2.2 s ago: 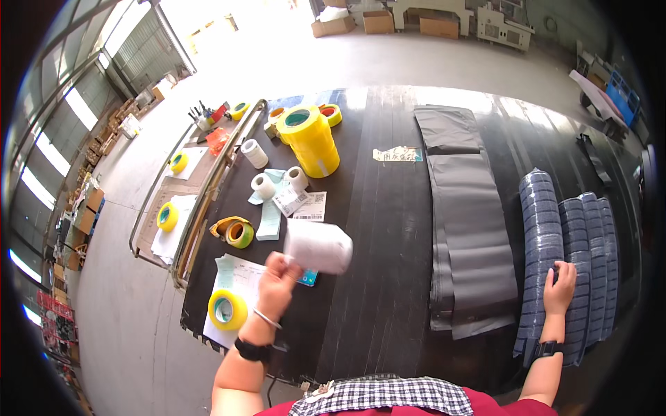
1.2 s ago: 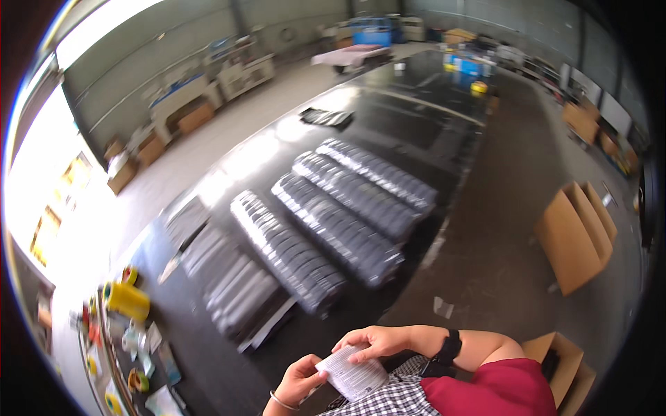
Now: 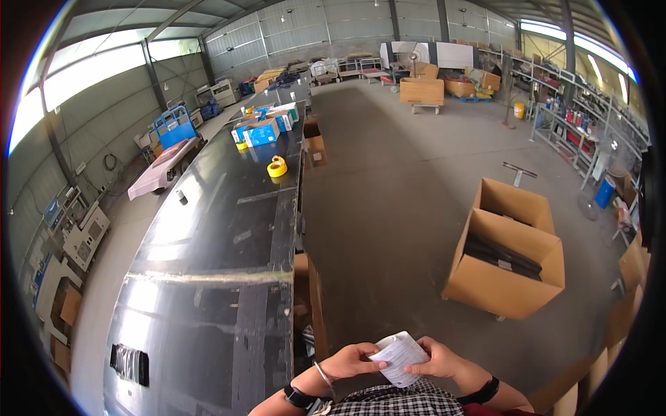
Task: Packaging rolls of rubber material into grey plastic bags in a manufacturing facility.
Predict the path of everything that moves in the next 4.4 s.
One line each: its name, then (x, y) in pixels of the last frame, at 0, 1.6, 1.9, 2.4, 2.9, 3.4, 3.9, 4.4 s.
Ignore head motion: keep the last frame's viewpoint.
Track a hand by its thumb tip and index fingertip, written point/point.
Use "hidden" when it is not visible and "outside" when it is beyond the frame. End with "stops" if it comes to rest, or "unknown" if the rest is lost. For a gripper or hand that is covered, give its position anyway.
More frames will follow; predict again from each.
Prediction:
roll of white printed labels: (401, 359) (296, 121) (274, 114) (247, 117) (260, 109) hidden hidden hidden
left hand: (383, 366)/(385, 363) (293, 125)/(295, 127) (273, 118)/(272, 120) (249, 120)/(248, 122) (279, 117)/(276, 115) (394, 154)/(394, 155) (412, 164)/(412, 165) (423, 167)/(423, 170)
right hand: (406, 370)/(411, 349) (383, 141)/(383, 142) (358, 138)/(358, 138) (374, 132)/(376, 134) (353, 135)/(351, 137) (316, 153)/(314, 156) (320, 178)/(320, 183) (354, 223)/(355, 228)

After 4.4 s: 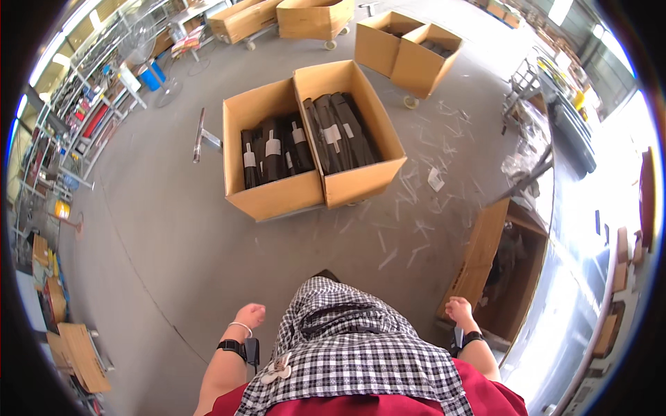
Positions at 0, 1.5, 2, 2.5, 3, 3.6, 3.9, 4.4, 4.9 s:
right hand: (450, 302)/(449, 299) (324, 140)/(334, 130) (322, 141)/(331, 129) (320, 144)/(328, 133) (338, 134)/(338, 120) (388, 126)/(390, 118) stops

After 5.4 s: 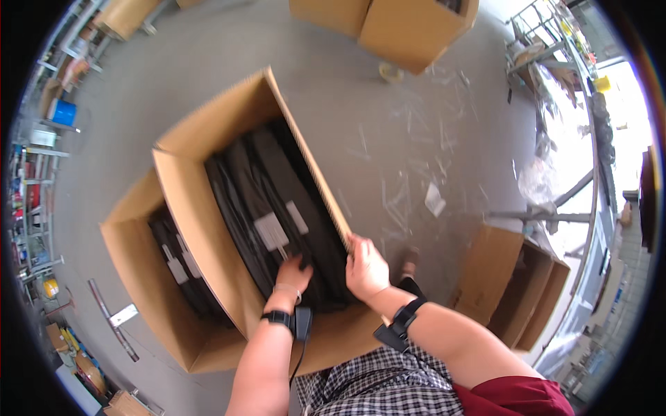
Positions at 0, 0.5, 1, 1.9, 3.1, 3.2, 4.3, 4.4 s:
left hand: (311, 267)/(300, 254) (341, 310)/(327, 298) (412, 141)/(409, 127) (433, 2)/(434, 1) (436, 20)/(449, 18) (436, 20)/(449, 18) outside outside
right hand: (352, 259)/(353, 235) (512, 233)/(509, 225) (509, 248)/(507, 245) (471, 22)/(473, 33) (468, 18)/(472, 20) (468, 18)/(472, 20) (473, 29)/(475, 32) (476, 32)/(478, 36)

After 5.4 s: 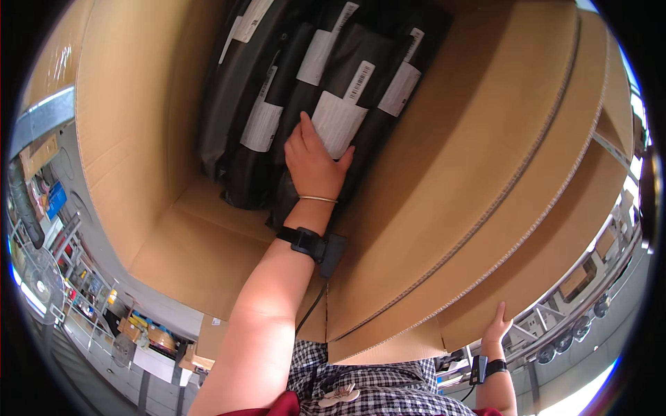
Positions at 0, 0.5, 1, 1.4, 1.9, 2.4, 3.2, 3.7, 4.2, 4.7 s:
grey plastic bag: hidden hidden hidden hidden (619, 258) (619, 258) (619, 258) (614, 265) (609, 268) (610, 271)
stack of grey plastic bags: hidden hidden hidden hidden (618, 250) (618, 250) (618, 250) (612, 260) (608, 266) (609, 270)
left hand: (347, 149)/(304, 112) (353, 149)/(300, 116) (355, 147)/(304, 111) (322, 167)/(294, 134) (490, 347)/(506, 336) (545, 323)/(556, 307) (619, 278)/(622, 275) (619, 269)/(623, 266) (611, 277)/(614, 273) (611, 278)/(612, 273)
right hand: (503, 303)/(501, 299) (509, 303)/(507, 301) (507, 303)/(505, 301) (491, 293)/(491, 291) (475, 338)/(479, 318) (485, 341)/(482, 335) (601, 318)/(597, 319) (603, 300)/(590, 314) stops

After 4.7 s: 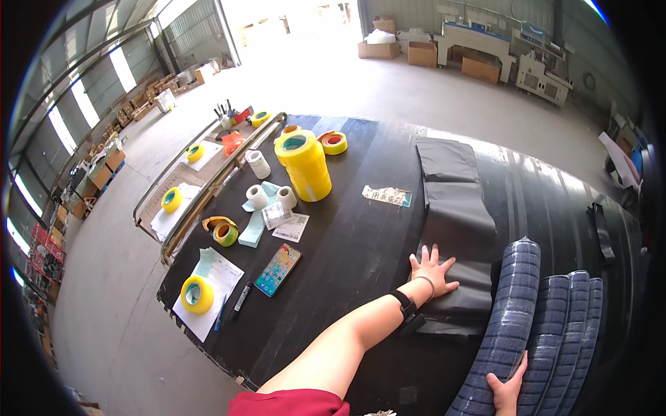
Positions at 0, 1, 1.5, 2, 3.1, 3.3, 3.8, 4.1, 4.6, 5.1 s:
film-wrapped blue-grey ribbed roll: (509, 328) (501, 334) (481, 362) (463, 365) (432, 377) (432, 377) (431, 372) (433, 370) (429, 368) (463, 352)
grey plastic bag: (456, 224) (460, 215) (455, 216) (455, 208) (459, 214) (466, 220) (461, 220) (455, 223) (450, 215) (451, 209)
left hand: (457, 282)/(451, 257) (460, 271)/(471, 241) (450, 277)/(452, 268) (450, 275)/(447, 273) (439, 281)/(449, 278) (454, 296)/(461, 296) (424, 307)/(425, 288) (422, 327)/(417, 326) (440, 284)/(437, 284) (456, 290)/(453, 291)
right hand: (487, 378)/(525, 349) (485, 384)/(522, 359) outside/(490, 392) outside/(480, 400) outside/(468, 410) outside/(468, 409) (483, 323)/(485, 310) (479, 310)/(465, 309) (467, 314)/(464, 313) (485, 294)/(475, 284)

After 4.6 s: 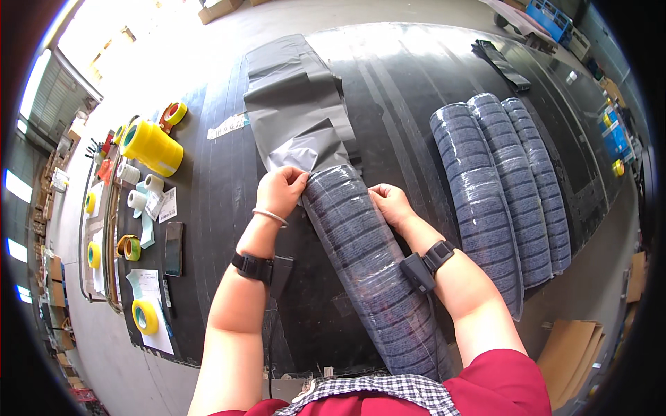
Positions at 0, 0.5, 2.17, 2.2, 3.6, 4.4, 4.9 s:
film-wrapped blue-grey ribbed roll: (371, 265) (392, 233) hidden hidden (379, 285) (360, 275) (357, 266)
grey plastic bag: (296, 108) (281, 107) hidden hidden (289, 121) (299, 113) (296, 104)
left hand: (304, 175)/(303, 177) (330, 173)/(330, 176) (297, 398)/(292, 393) (298, 403)/(294, 399) (323, 238)/(318, 236) (295, 193)/(294, 192) (300, 168)/(293, 165)
right hand: (366, 192)/(364, 193) (364, 161)/(349, 157) (188, 197)/(181, 192) (178, 205)/(172, 201) (330, 183)/(333, 181) (349, 179)/(355, 177) (342, 174)/(342, 173)

